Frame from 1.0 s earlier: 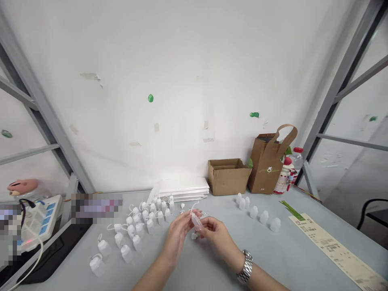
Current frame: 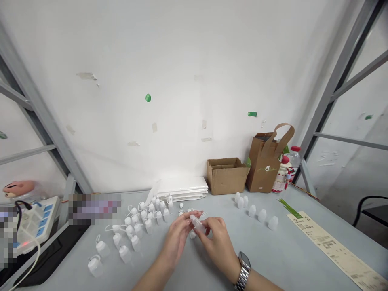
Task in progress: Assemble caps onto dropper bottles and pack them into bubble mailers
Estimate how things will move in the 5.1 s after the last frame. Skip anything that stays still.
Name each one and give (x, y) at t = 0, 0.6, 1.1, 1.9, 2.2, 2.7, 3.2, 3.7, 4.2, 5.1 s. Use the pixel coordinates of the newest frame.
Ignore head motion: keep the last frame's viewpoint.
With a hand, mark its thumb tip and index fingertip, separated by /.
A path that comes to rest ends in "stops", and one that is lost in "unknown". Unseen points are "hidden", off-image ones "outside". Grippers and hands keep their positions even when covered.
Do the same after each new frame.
white tip cap with tether: (192, 217) (191, 213) (188, 210) (189, 210) (189, 211) (190, 214) (191, 215) (193, 218) (194, 218) (193, 213)
right hand: (196, 229)/(200, 234) (195, 230)/(197, 237) (194, 230)/(195, 234) (198, 227)/(198, 238) (198, 228)/(194, 236) (198, 230)/(192, 238) (193, 231)/(194, 232) (194, 232)/(201, 233) (196, 232)/(204, 235) (191, 236)/(201, 234)

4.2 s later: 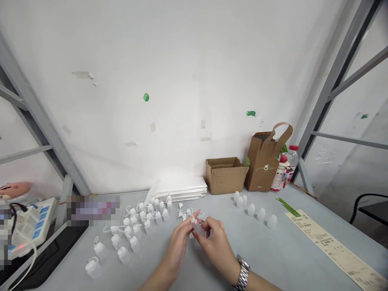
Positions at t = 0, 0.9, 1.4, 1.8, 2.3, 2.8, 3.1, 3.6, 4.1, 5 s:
translucent dropper bottle: (197, 227) (197, 226) (195, 224) (183, 216) (191, 223) (195, 222) (196, 225) stops
white nozzle cap: (192, 236) (192, 236) (192, 236) (192, 236) (192, 235) (203, 219) (202, 221) (202, 224) stops
white tip cap with tether: (193, 218) (192, 213) (190, 211) (178, 208) (182, 216) hidden hidden hidden hidden hidden
left hand: (194, 224)/(199, 213) (191, 221)/(200, 214) (192, 216)/(200, 216) (181, 209)/(180, 204) (191, 216)/(184, 217) (196, 226)/(193, 226) (196, 228)/(193, 224) (194, 231)/(195, 214) (189, 228)/(191, 211) (192, 228)/(196, 213)
right hand: (195, 232)/(203, 235) (190, 236)/(201, 234) (195, 230)/(196, 238) (194, 226)/(192, 223) (195, 236)/(193, 234) (203, 217)/(204, 217) (203, 223)/(202, 220) (202, 221)/(204, 230) (203, 227)/(198, 229) (200, 222)/(203, 233)

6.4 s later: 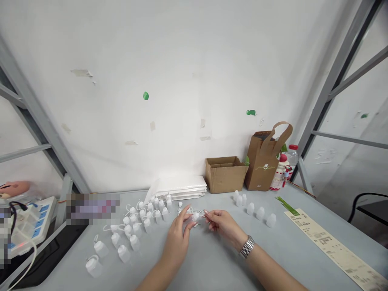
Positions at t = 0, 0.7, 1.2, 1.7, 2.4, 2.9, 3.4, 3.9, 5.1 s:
translucent dropper bottle: (191, 221) (198, 227) (198, 226) (198, 226) (197, 228) (200, 224) (159, 236) (148, 239) (150, 236)
white nozzle cap: (196, 217) (202, 221) (202, 220) (202, 221) (201, 224) (203, 219) (160, 229) (149, 232) (149, 231)
left hand: (190, 222)/(189, 207) (198, 223)/(196, 207) (199, 223)/(194, 208) (200, 225)/(195, 210) (200, 226)/(195, 210) (200, 223)/(198, 214) (218, 261)/(221, 241) (220, 263)/(223, 247) (187, 224)/(189, 216)
right hand: (205, 211)/(206, 220) (213, 200)/(219, 213) (207, 207)/(213, 218) (207, 207)/(212, 218) (203, 212)/(208, 223) (207, 208)/(209, 215) (157, 224)/(159, 228) (146, 230)/(149, 230) (241, 197)/(241, 198)

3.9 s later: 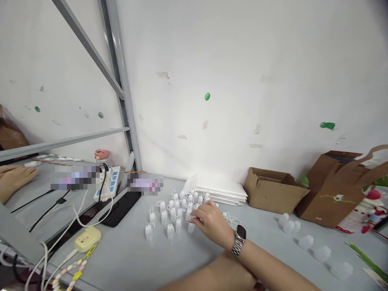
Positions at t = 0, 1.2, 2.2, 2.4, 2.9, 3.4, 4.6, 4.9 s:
translucent dropper bottle: (289, 227) (290, 227) (255, 228) (256, 226) (248, 223) (242, 225) (239, 227) (240, 230)
white tip cap with tether: hidden hidden (226, 211) (227, 210) (229, 215) (234, 214) stops
left hand: (264, 286)/(268, 270) (225, 229)/(226, 221) (223, 218)/(227, 222) (225, 214)/(229, 213) (229, 212)/(226, 213) (237, 219)/(233, 219) (238, 219)/(240, 217) (238, 221)/(243, 219)
right hand: (190, 218)/(192, 219) (293, 223)/(292, 224) (255, 221)/(255, 224) (254, 225)/(255, 223) (248, 227)/(245, 217) (239, 231)/(237, 228) (237, 232)/(236, 234) (238, 234)/(237, 235)

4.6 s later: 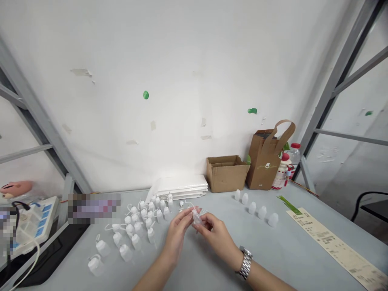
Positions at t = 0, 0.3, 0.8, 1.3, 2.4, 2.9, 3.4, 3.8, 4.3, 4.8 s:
translucent dropper bottle: (197, 218) (198, 220) (199, 221) (198, 221) (194, 225) (199, 221) (189, 217) (191, 220) (196, 221) (197, 225)
white nozzle cap: (196, 223) (196, 223) (196, 223) (196, 223) (196, 223) (196, 223) (196, 223) (196, 222) (203, 217) (203, 223)
white tip cap with tether: (193, 209) (192, 210) (193, 212) (192, 210) (193, 213) (194, 205) (181, 208) (183, 212) hidden hidden
left hand: (193, 212)/(197, 208) (193, 214)/(200, 210) (194, 213)/(200, 208) (195, 216)/(201, 210) (191, 217)/(198, 206) (191, 211)/(201, 210) (186, 208)/(182, 207) (191, 211)/(184, 213) (197, 225)/(195, 225) (197, 228)/(199, 228)
right hand: (195, 224)/(196, 226) (197, 226)/(198, 226) (201, 222)/(198, 223) (195, 226)/(200, 230) (194, 231)/(197, 236) (203, 222)/(194, 227) (202, 221)/(201, 216) (198, 223)/(196, 222) (204, 218)/(203, 217) (206, 222)/(203, 225)

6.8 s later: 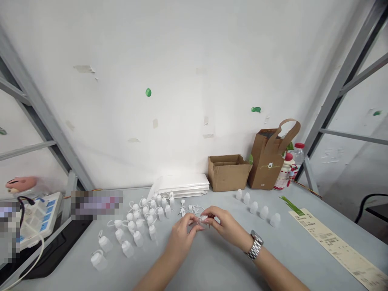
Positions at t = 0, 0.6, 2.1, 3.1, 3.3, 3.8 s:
left hand: (199, 225)/(198, 224) (199, 229)/(199, 227) (197, 226)/(197, 211) (196, 217)/(191, 203) (199, 221)/(193, 205) (199, 221)/(194, 205)
right hand: (205, 218)/(202, 216) (206, 220)/(207, 227) (203, 217)/(205, 228) (212, 202)/(210, 209) (210, 204)/(213, 214) (209, 206)/(210, 215)

